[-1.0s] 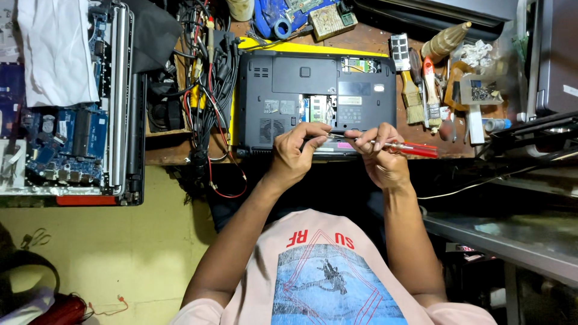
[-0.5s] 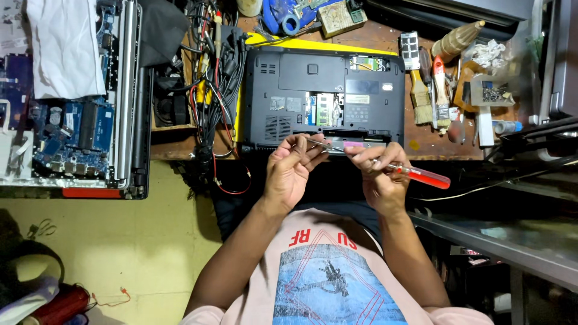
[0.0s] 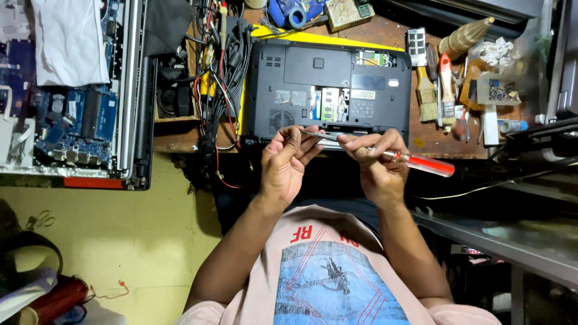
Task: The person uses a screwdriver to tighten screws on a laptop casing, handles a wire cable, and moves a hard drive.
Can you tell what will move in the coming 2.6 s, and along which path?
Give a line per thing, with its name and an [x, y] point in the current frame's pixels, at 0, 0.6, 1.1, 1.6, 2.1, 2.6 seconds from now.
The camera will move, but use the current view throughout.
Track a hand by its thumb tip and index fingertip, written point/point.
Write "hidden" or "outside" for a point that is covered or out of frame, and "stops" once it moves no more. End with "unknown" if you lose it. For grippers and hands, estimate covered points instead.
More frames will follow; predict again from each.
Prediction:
red-handled screwdriver: [385, 153] [350, 126] [312, 131] [301, 127] [292, 139] [293, 129]
left hand: [296, 130]/[301, 129] [276, 134]/[279, 121] [308, 149]/[301, 131] [293, 141]/[303, 141] [302, 140]/[303, 148] [287, 153]/[296, 150]
right hand: [359, 148]/[373, 154] [320, 134]/[323, 135] [298, 139]/[304, 136] [293, 139]/[282, 102] [289, 141]/[298, 126] [293, 132]/[288, 113]

